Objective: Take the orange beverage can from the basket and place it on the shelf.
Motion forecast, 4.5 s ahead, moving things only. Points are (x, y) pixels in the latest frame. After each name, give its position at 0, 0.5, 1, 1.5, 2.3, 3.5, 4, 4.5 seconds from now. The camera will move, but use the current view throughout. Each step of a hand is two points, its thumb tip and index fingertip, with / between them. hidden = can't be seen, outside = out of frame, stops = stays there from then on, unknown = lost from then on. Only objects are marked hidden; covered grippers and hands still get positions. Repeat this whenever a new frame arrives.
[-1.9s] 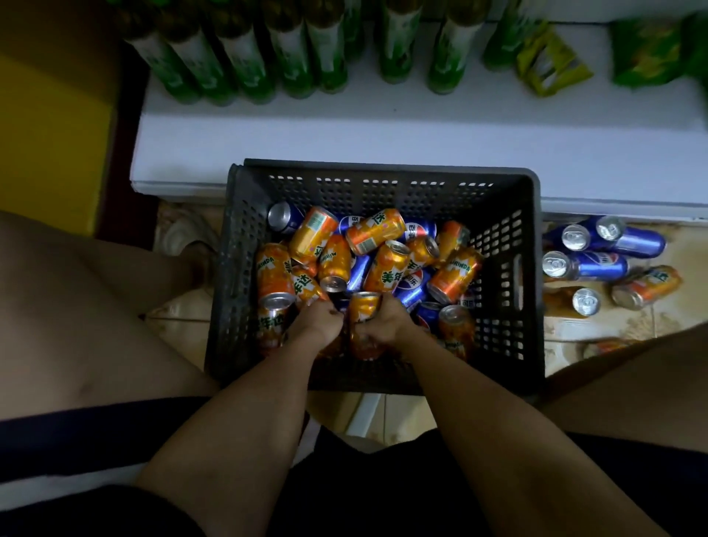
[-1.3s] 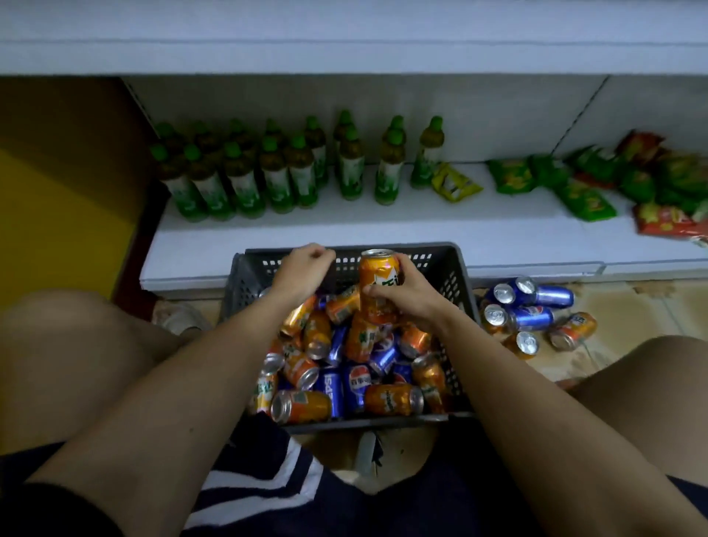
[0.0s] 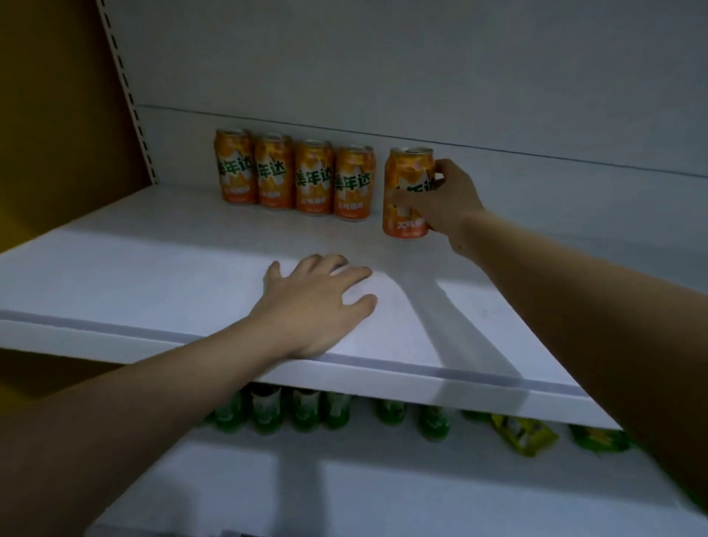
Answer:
orange Mirinda can: (408, 193) (397, 186) stops
left hand: (373, 290)/(370, 264) (373, 291)/(371, 262) (373, 289)/(360, 262) (363, 330)/(354, 314) outside outside outside outside
right hand: (386, 190)/(414, 171) (371, 186)/(410, 174) (395, 214)/(413, 226) (455, 339)/(469, 360) outside outside outside outside

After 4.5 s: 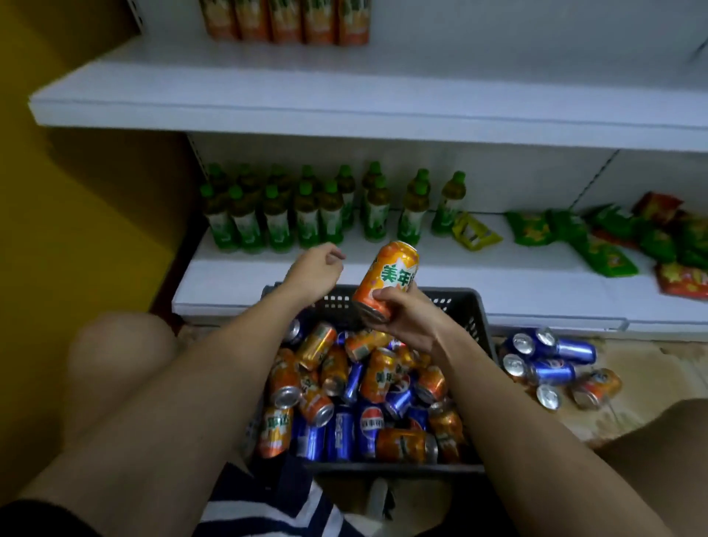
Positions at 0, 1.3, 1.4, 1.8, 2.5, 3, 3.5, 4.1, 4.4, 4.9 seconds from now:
orange Mirinda can: (386, 279) (392, 6) (386, 6) (388, 11) (387, 17) stops
orange Mirinda can: (406, 445) (406, 445) (406, 445) (406, 445) (406, 445) (406, 445) (406, 445) (406, 445) (397, 426) (380, 394)
left hand: (337, 262)/(345, 259) (355, 85)/(354, 68) (355, 86)/(354, 67) (354, 86)/(354, 68) (345, 89)/(339, 84) (353, 225)/(355, 221) (369, 371)/(368, 377) (379, 422)/(378, 427) (365, 409)/(367, 416) (347, 370)/(349, 368)
right hand: (370, 297)/(380, 278) outside outside (369, 24)/(397, 11) (391, 72)/(396, 80) (375, 228)/(380, 237) (378, 380)/(389, 384) (414, 444)/(410, 424) (389, 442)/(400, 409) (386, 397)/(387, 374)

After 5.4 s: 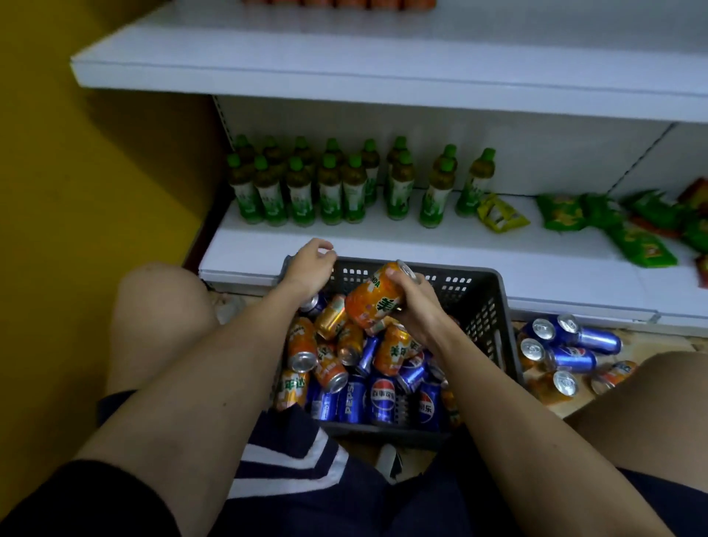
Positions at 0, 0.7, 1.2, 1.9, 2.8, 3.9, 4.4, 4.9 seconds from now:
orange Mirinda can: (378, 293) (288, 13) outside outside outside stops
orange Mirinda can: (302, 344) (302, 344) (302, 344) (302, 344) (302, 344) (300, 335) (331, 343) (344, 301)
left hand: (332, 250)/(334, 248) (227, 39)/(228, 34) (229, 45)/(223, 29) (228, 42)/(218, 25) (232, 103)/(244, 101) (295, 334)/(303, 353) (308, 333)/(318, 337) (318, 276)/(321, 276)
right hand: (382, 272)/(392, 273) outside outside outside (252, 131)/(270, 142) (296, 343)/(320, 338) (337, 341)/(330, 353) (339, 290)/(342, 301)

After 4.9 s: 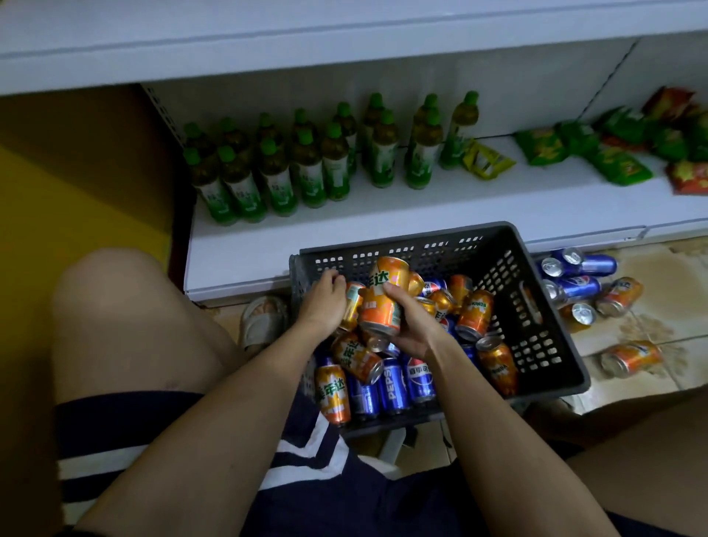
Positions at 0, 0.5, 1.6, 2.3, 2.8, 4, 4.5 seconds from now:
orange Mirinda can: (384, 296) (354, 151) outside outside outside stops
left hand: (340, 272)/(338, 270) (260, 71)/(269, 67) (206, 7)/outside (206, 8)/outside (213, 12)/(209, 11) (342, 364)/(340, 360) (331, 367)/(327, 358)
right hand: (378, 285)/(372, 293) (345, 122)/(338, 130) outside outside (262, 1)/(291, 34) (336, 393)/(341, 385) (332, 400)/(345, 391)

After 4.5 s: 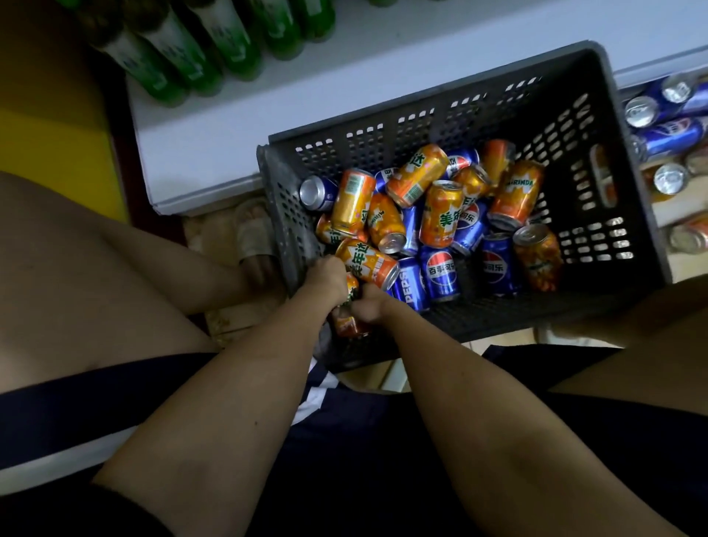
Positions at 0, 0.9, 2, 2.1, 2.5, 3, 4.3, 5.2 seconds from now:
orange Mirinda can: (348, 309) (381, 153) hidden hidden hidden outside stops
orange Mirinda can: (367, 264) (367, 264) (367, 264) (367, 264) (367, 264) (367, 264) (367, 264) (352, 253)
left hand: (336, 281)/(330, 269) (305, 120)/(300, 107) outside outside outside outside (347, 191)/(340, 185) (334, 264)/(345, 276)
right hand: (341, 314)/(356, 299) (367, 155)/(388, 114) unknown

